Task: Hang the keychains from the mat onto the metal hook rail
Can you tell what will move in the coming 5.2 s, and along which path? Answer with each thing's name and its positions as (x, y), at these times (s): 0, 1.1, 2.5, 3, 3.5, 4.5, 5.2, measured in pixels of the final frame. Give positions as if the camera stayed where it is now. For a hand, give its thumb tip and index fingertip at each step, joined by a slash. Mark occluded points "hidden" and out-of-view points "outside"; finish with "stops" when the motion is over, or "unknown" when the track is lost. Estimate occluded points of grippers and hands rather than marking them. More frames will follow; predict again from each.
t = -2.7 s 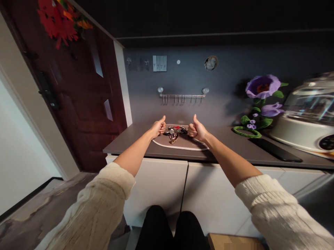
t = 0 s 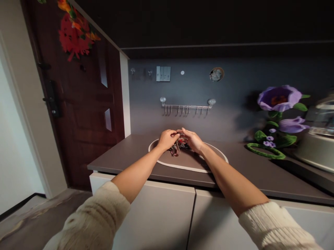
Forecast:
keychain with brown strap: (175, 147) (176, 139) (163, 117) (163, 118) (163, 120) stops
left hand: (179, 135)/(179, 134) (175, 131)/(177, 132) (159, 128)/(161, 130) (158, 128)/(160, 130) (158, 129)/(161, 131) (171, 143)/(172, 144) (171, 141)/(173, 143)
right hand: (182, 129)/(178, 131) (180, 131)/(181, 132) (167, 110)/(167, 113) (166, 110)/(167, 113) unknown

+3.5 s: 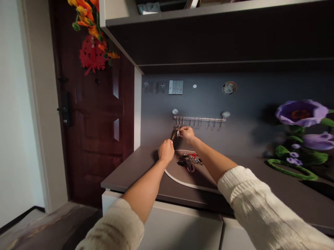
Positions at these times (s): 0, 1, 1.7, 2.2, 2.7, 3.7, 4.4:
keychain with pink loop: (190, 166) (190, 166) (187, 163) (191, 163) (190, 161) (191, 157) (186, 156)
left hand: (171, 142)/(173, 144) (184, 157)/(186, 158) (184, 156)/(187, 157) (186, 153)/(186, 154) (187, 148)/(185, 149) (187, 146)/(189, 146) (184, 145)/(183, 144)

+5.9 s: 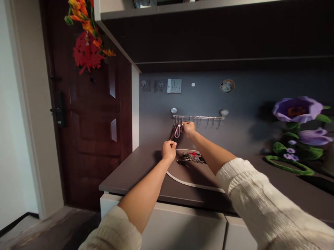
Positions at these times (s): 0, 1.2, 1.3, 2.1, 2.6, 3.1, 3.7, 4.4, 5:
small black key set: (182, 161) (182, 161) (182, 161) (182, 161) (182, 160) (181, 156) (184, 156) (189, 138) (183, 127)
left hand: (175, 143)/(176, 144) (181, 153)/(180, 154) (181, 155)/(180, 156) (178, 162)/(177, 162) (180, 159)/(180, 160) (180, 151)/(179, 152) stops
right hand: (182, 122)/(181, 123) (187, 139)/(187, 140) (187, 145)/(187, 146) (184, 157)/(183, 158) (184, 156)/(184, 158) (183, 155)/(182, 154) (185, 151)/(185, 152) (189, 133)/(190, 135) (185, 121)/(183, 122)

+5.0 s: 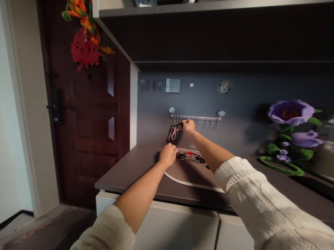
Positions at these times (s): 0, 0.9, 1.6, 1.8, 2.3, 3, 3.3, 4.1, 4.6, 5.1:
silver key set: hidden (182, 157) (182, 157) (182, 157) (182, 157) (185, 155) (184, 156) (184, 153) (187, 139) (187, 127)

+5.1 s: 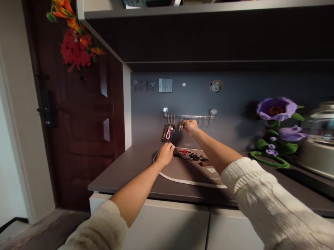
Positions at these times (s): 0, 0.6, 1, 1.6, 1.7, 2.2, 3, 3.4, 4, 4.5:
left hand: (173, 146)/(174, 150) (172, 146)/(173, 149) (172, 147)/(173, 149) (171, 147)/(172, 150) (171, 147)/(172, 150) (179, 149)/(181, 150) stops
right hand: (183, 121)/(183, 122) (182, 124)/(182, 124) (182, 126)/(181, 126) (186, 130)/(185, 129) (186, 131)/(186, 130) (191, 144)/(191, 144) (188, 155)/(186, 155) (187, 156)/(186, 156) (186, 155)/(182, 155) (189, 155)/(186, 158)

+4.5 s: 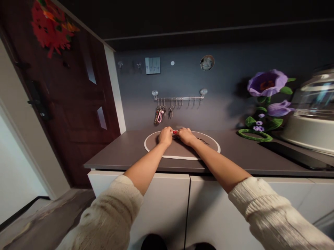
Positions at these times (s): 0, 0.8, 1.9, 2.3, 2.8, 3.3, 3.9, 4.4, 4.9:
keychain with red tag: (176, 133) (177, 133) (179, 126) (179, 119) (179, 111) (177, 112) (176, 114) stops
left hand: (171, 132)/(173, 132) (174, 128)/(176, 128) (169, 123)/(172, 125) (170, 125)/(172, 127) stops
right hand: (180, 136)/(178, 138) (179, 127)/(177, 122) (180, 118)/(181, 120) (181, 112)/(181, 114) (181, 105)/(180, 106) (179, 104)/(177, 106) (178, 109)/(177, 110) (179, 111)/(179, 111) (180, 119)/(180, 119)

